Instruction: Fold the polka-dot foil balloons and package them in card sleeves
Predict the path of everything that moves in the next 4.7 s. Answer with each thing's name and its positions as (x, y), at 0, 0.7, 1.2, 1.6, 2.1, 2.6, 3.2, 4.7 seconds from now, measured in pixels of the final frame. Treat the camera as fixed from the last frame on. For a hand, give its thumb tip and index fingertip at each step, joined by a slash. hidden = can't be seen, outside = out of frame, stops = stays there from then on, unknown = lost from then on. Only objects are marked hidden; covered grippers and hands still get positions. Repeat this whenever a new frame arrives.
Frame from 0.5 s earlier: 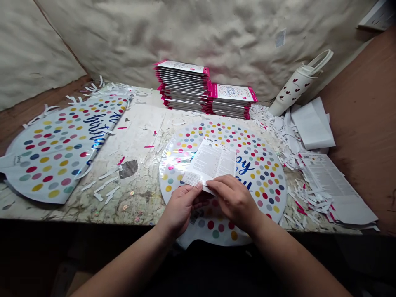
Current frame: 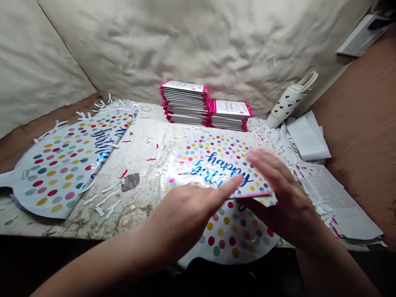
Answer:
pink and white card sleeve: (247, 195) (188, 84) (185, 85) stops
polka-dot foil balloon: (218, 173) (218, 173) (223, 180) (223, 183) (224, 176) (222, 182) (219, 159) (199, 155)
left hand: (204, 195)/(220, 168) (182, 86)/(188, 84) unknown
right hand: (251, 197)/(249, 173) (272, 185)/(269, 177) (255, 246)/(236, 232) (251, 254)/(237, 238) (247, 228)/(232, 221) (278, 208)/(268, 198) (259, 149)/(267, 151) (186, 183)/(174, 163)

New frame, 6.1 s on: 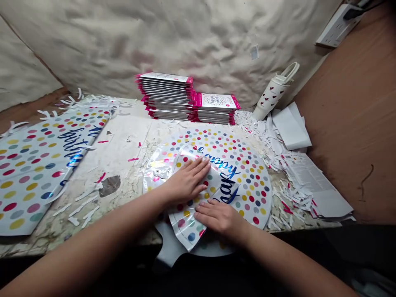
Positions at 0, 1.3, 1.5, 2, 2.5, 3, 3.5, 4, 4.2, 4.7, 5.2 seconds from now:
polka-dot foil balloon: (199, 194) (203, 199) (205, 204) (207, 203) (195, 184) (201, 174) (202, 177) (207, 218) (208, 215) (197, 178) (206, 214)
left hand: (204, 187)/(209, 168) (213, 182)/(216, 165) (218, 184)/(225, 170) (230, 187)/(235, 174) (188, 170)/(190, 157) (207, 211)/(205, 185) (201, 206)/(203, 183) (190, 218)/(207, 204) (186, 217)/(199, 211) (195, 182)/(188, 190) (185, 223)/(197, 215)
right hand: (205, 226)/(192, 220) (239, 181)/(231, 171) (232, 206)/(224, 187) (230, 210)/(230, 187) (230, 191)/(229, 200) (230, 170)/(229, 175) (221, 199)/(211, 191) (221, 213)/(210, 202) (220, 217)/(209, 215) (209, 173)/(206, 169) (223, 216)/(208, 203)

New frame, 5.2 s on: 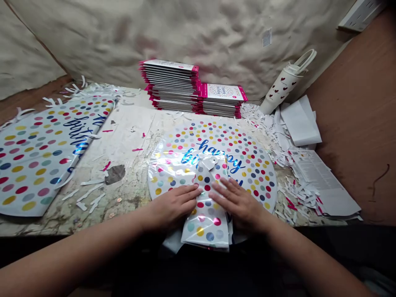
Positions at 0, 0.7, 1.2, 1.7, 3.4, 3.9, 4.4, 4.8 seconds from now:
polka-dot foil balloon: (209, 206) (213, 177) (211, 176) (211, 175) (213, 207) (248, 172) (251, 179) (243, 182)
pink and white card sleeve: (323, 183) (323, 183) (323, 183) (323, 183) (323, 183) (202, 199) (200, 212) (200, 217)
left hand: (188, 214)/(200, 206) (206, 181)/(196, 183) (202, 191)/(198, 178) (208, 195)/(212, 171) (199, 199)/(203, 189) (198, 202)/(198, 204) (226, 183)/(226, 184) (229, 189)/(227, 193)
right hand: (226, 209)/(212, 195) (221, 170)/(219, 172) (226, 167)/(222, 169) (215, 173)/(218, 158) (223, 207)/(206, 197) (255, 176)/(255, 176) (255, 186)/(254, 185) (248, 190)/(245, 185)

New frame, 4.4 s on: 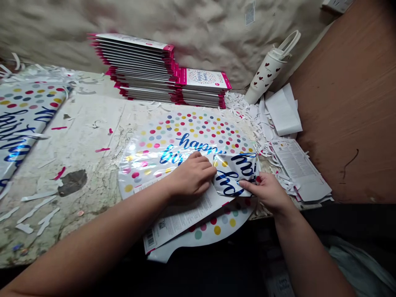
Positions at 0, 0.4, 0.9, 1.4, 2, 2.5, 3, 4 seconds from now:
polka-dot foil balloon: (235, 174) (228, 178) (226, 177) (227, 179) (225, 177) (215, 159) hidden hidden
pink and white card sleeve: (186, 210) (186, 216) (185, 219) (183, 222) (182, 224) (200, 220) (186, 228) (199, 153)
left hand: (208, 182)/(209, 181) (212, 188)/(211, 191) (214, 194)/(211, 196) (219, 199)/(216, 205) (211, 197)/(215, 200) (226, 177)/(221, 180) (217, 173)/(212, 182) (178, 179)/(158, 137)
right hand: (239, 182)/(238, 179) (233, 186)/(230, 181) (227, 179)/(228, 174) (223, 185)/(224, 176) (221, 181)/(221, 178) (217, 168)/(221, 163) (212, 175)/(210, 172) (212, 176)/(215, 145)

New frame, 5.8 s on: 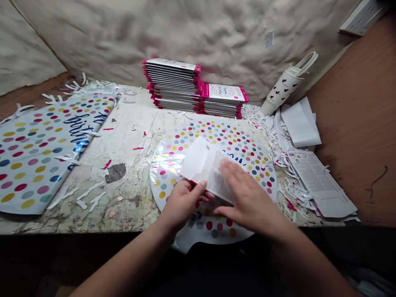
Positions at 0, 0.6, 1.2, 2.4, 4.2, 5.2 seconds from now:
pink and white card sleeve: (213, 172) (211, 182) (209, 170) (205, 170) (175, 63) (175, 63)
polka-dot foil balloon: (232, 157) (232, 157) (232, 157) (232, 157) (214, 172) (215, 171)
left hand: (207, 185)/(209, 193) (196, 215)/(204, 210) (206, 193)/(196, 188) (195, 183)/(198, 189) unknown
right hand: (231, 189)/(231, 161) (220, 217)/(209, 205) (220, 194)/(219, 189) (210, 204)/(205, 187) (246, 228)/(230, 217) (233, 199)/(229, 204)

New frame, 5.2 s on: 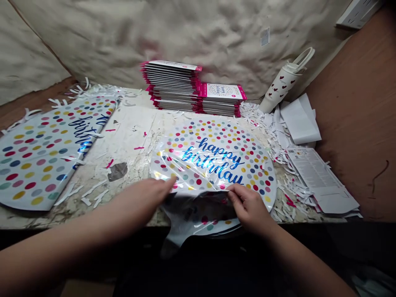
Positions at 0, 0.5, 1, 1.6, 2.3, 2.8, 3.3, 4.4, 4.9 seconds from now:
polka-dot foil balloon: (212, 167) (209, 168) (209, 168) (208, 145) (213, 149) (205, 145) (185, 141) (196, 174) (201, 182)
left hand: (169, 196)/(184, 181) (170, 206)/(189, 198) (161, 202)/(181, 190) (181, 165)/(179, 150) (191, 176)/(180, 153) (227, 183)/(214, 158) (185, 187)/(189, 184) (136, 137)/(135, 127) (217, 169)/(223, 154)
right hand: (230, 194)/(226, 199) (269, 197)/(261, 177) (269, 192)/(259, 175) (252, 142)/(258, 145) (260, 166)/(266, 155) (228, 157)/(231, 140) (175, 172)/(161, 154) (216, 195)/(205, 191) (220, 203)/(207, 201)

